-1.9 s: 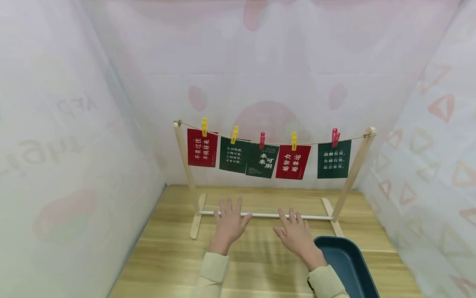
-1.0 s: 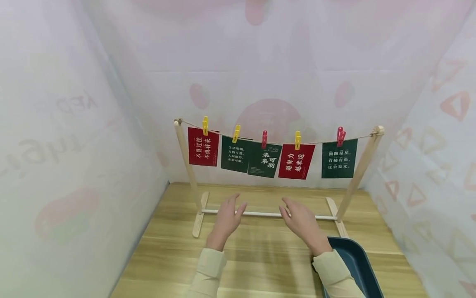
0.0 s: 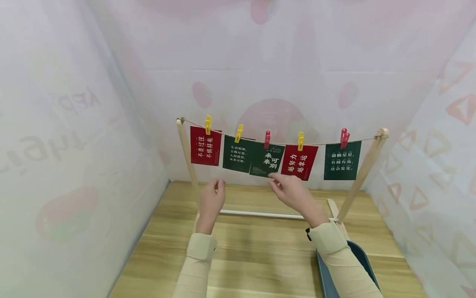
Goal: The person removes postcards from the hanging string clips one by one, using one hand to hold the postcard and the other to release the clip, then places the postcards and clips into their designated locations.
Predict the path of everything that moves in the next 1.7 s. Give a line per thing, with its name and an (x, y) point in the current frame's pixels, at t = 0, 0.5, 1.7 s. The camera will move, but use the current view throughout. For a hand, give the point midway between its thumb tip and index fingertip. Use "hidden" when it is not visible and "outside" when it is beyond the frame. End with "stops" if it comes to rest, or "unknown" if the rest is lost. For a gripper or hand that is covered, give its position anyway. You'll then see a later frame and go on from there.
left hand: (218, 181) (203, 173) (187, 154)
right hand: (261, 181) (248, 162) (211, 121)

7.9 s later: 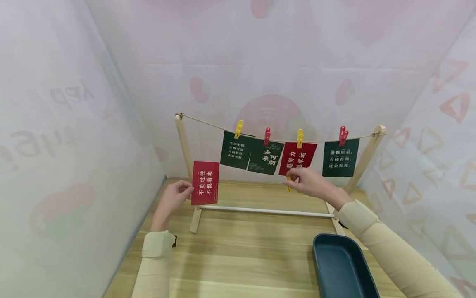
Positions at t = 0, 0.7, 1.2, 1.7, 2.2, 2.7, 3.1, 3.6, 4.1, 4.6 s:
red postcard with white lettering: (205, 183) (207, 192) (209, 204) (211, 213) (212, 221) (214, 229) (216, 236) (219, 243) (219, 247) (218, 250)
yellow clothespin: (289, 181) (302, 203) (313, 216) (324, 233) (327, 241) (325, 246) (325, 250) hidden hidden hidden
left hand: (186, 187) (188, 197) (190, 207) (193, 216) (194, 224) (196, 231) (200, 239) (202, 244) (201, 248) (200, 250)
right hand: (278, 182) (291, 199) (301, 214) (310, 231) (316, 243) (316, 250) stops

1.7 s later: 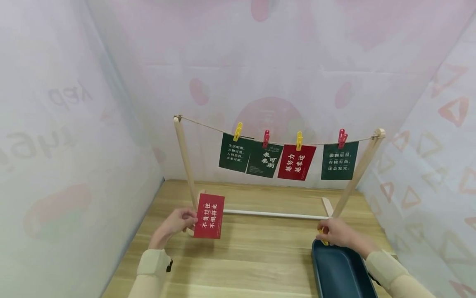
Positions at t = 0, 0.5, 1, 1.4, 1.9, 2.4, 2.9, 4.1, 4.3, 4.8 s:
red postcard with white lettering: (209, 216) (210, 224) (212, 232) (214, 240) (218, 246) (217, 251) (216, 254) stops
yellow clothespin: (324, 237) (327, 245) (324, 250) (324, 254) hidden hidden hidden (332, 259) stops
left hand: (191, 219) (192, 227) (194, 234) (198, 242) (200, 247) (199, 252) (198, 254) (196, 253) (196, 249) (193, 237)
right hand: (310, 234) (316, 246) (315, 253) (314, 257) (316, 256) (316, 257) (315, 256) (308, 226) (307, 221) (299, 210)

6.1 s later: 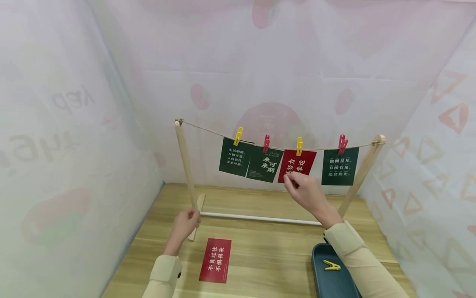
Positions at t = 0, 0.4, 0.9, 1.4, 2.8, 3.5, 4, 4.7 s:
left hand: (193, 213) (195, 206) (198, 194) (200, 186) (211, 166) stops
right hand: (280, 182) (275, 175) (264, 165) (256, 156) (237, 140) (233, 134) stops

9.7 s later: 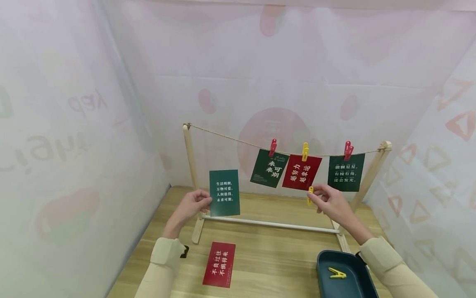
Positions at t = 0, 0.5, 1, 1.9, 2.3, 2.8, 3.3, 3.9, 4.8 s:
green postcard with four text lines: (225, 193) (223, 200) (220, 206) (220, 219) (219, 227) (217, 241) (218, 251) (218, 260) (220, 259)
yellow clothespin: (310, 195) (319, 212) (328, 230) (330, 257) (331, 269) (332, 270) (333, 270) stops
left hand: (205, 199) (204, 206) (202, 213) (201, 225) (201, 231) (199, 245) (200, 254) (200, 261) (201, 260)
right hand: (302, 193) (310, 210) (316, 229) (321, 258) (324, 270) (327, 286) (326, 287) (326, 287) (326, 282)

